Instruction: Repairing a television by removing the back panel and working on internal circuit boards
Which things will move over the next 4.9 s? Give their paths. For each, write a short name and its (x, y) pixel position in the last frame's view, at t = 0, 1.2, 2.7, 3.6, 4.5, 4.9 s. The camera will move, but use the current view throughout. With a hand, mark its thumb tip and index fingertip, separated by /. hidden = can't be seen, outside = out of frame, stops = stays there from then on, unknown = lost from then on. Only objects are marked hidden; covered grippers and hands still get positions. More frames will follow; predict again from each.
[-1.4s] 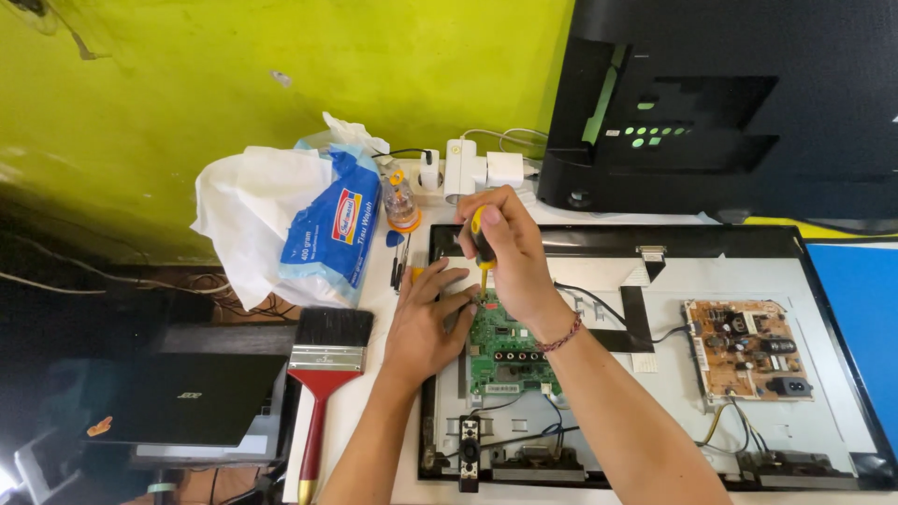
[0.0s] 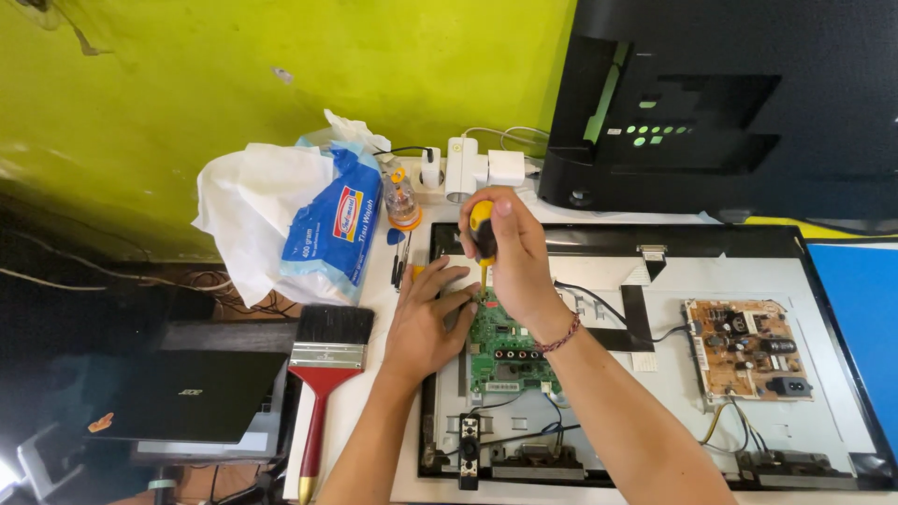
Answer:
yellow and black screwdriver: (484, 247) (489, 248) (487, 249) (562, 234) (631, 279) (619, 282)
left hand: (474, 306)/(480, 289) (474, 306)/(480, 289) (477, 308)/(481, 294) (483, 305)/(483, 300) (494, 303)/(482, 300) (486, 304)/(484, 300)
right hand: (502, 199)/(470, 212) (502, 198)/(490, 207) (500, 199)/(464, 211) (633, 188)/(588, 179) (658, 241)/(674, 230) (633, 248)/(653, 232)

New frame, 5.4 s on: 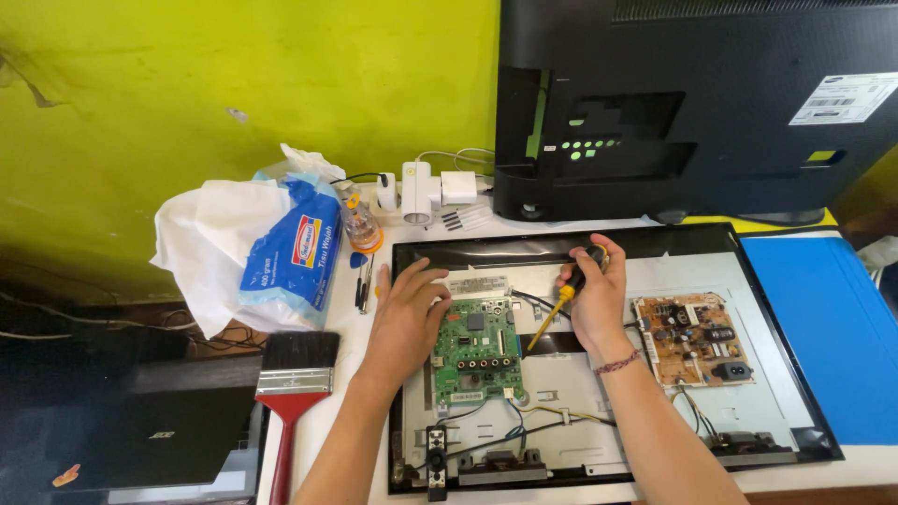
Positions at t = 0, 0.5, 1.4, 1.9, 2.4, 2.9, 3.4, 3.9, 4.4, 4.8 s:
yellow and black screwdriver: (570, 288) (568, 289) (568, 290) (564, 292) (563, 286) (519, 303) (452, 344) (450, 355) stops
left hand: (450, 302)/(445, 301) (440, 235)/(441, 234) (471, 227)/(476, 233) (456, 243)/(457, 237) (413, 313)/(418, 305) (437, 328)/(431, 310) (417, 369)/(423, 357) (422, 390)/(439, 383) stops
right hand: (579, 253)/(594, 239) (579, 255)/(594, 241) (578, 254)/(590, 239) (579, 250)/(588, 239) (579, 241)/(582, 233) (524, 265)/(541, 242) (446, 335)/(461, 297) (443, 347)/(456, 310) stops

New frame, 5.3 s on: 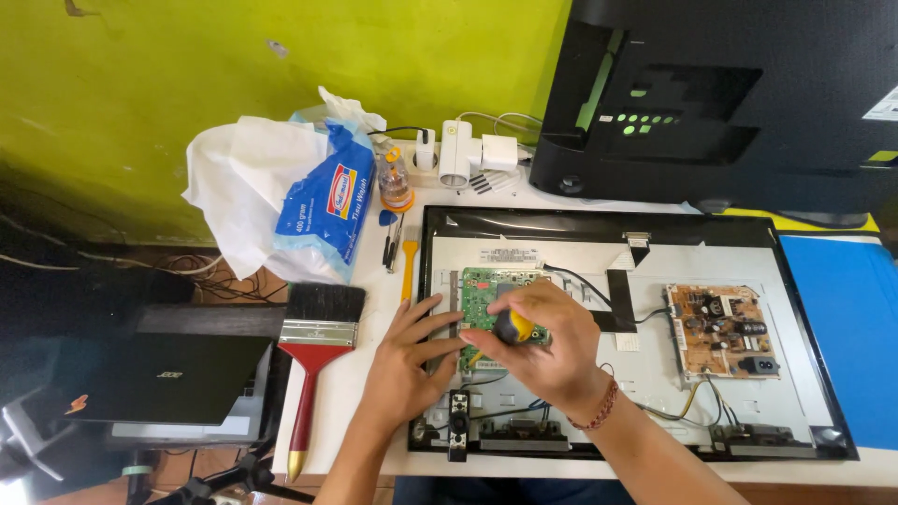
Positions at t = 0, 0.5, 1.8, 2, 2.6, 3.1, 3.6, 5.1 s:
yellow and black screwdriver: (501, 335) (475, 337) (476, 347) (475, 337) (482, 330) (479, 332) (473, 319) (447, 325)
left hand: (453, 352)/(471, 344) (454, 352)/(469, 346) (472, 370)/(472, 366) (470, 365)/(472, 360) (466, 368)/(474, 348) (443, 345)/(462, 327) (444, 335)/(451, 317) (444, 323)/(443, 310)
right hand: (464, 339)/(508, 304) (484, 332)/(457, 323) (479, 348)/(456, 319) (487, 319)/(454, 322) (504, 307)/(471, 316) (493, 301)/(474, 321) (495, 297)/(451, 316) (448, 331)/(433, 302)

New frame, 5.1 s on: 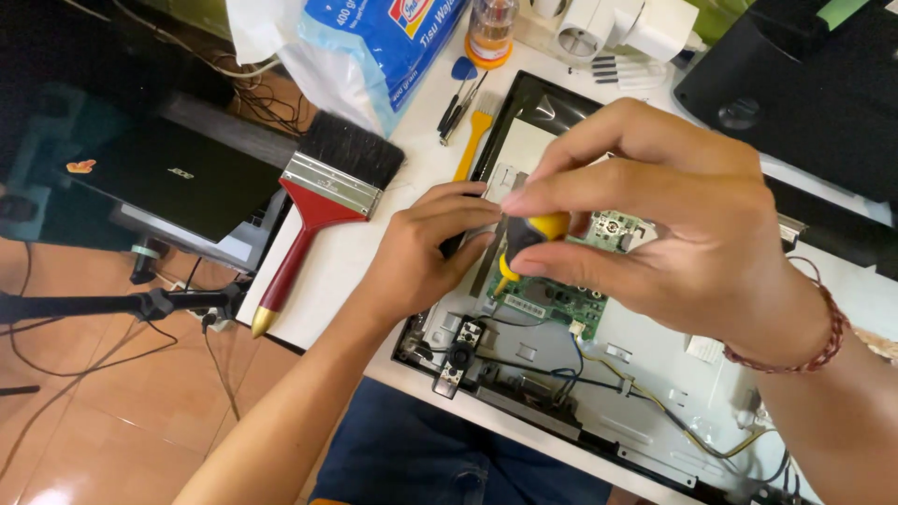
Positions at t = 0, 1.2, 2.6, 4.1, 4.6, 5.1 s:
yellow and black screwdriver: (522, 247) (509, 250) (525, 272) (504, 264) stops
right hand: (518, 256)/(513, 201) (522, 247)/(494, 205) (519, 283)/(524, 244) (497, 291)/(492, 259) (527, 251)/(481, 209) (516, 254)/(475, 228)

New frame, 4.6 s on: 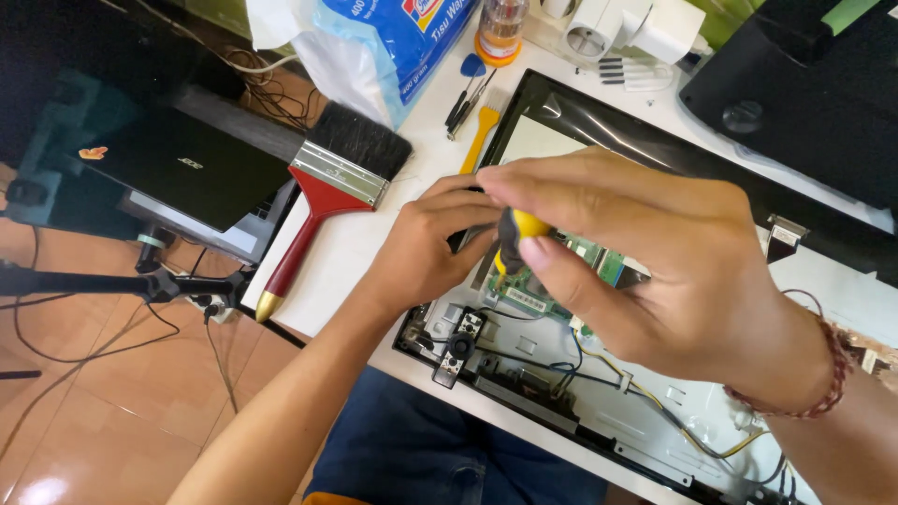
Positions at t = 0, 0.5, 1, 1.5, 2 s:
right hand: (531, 231)/(487, 189) (520, 233)/(480, 209) (500, 258)/(489, 202) (533, 236)/(495, 195) (506, 237)/(507, 193)

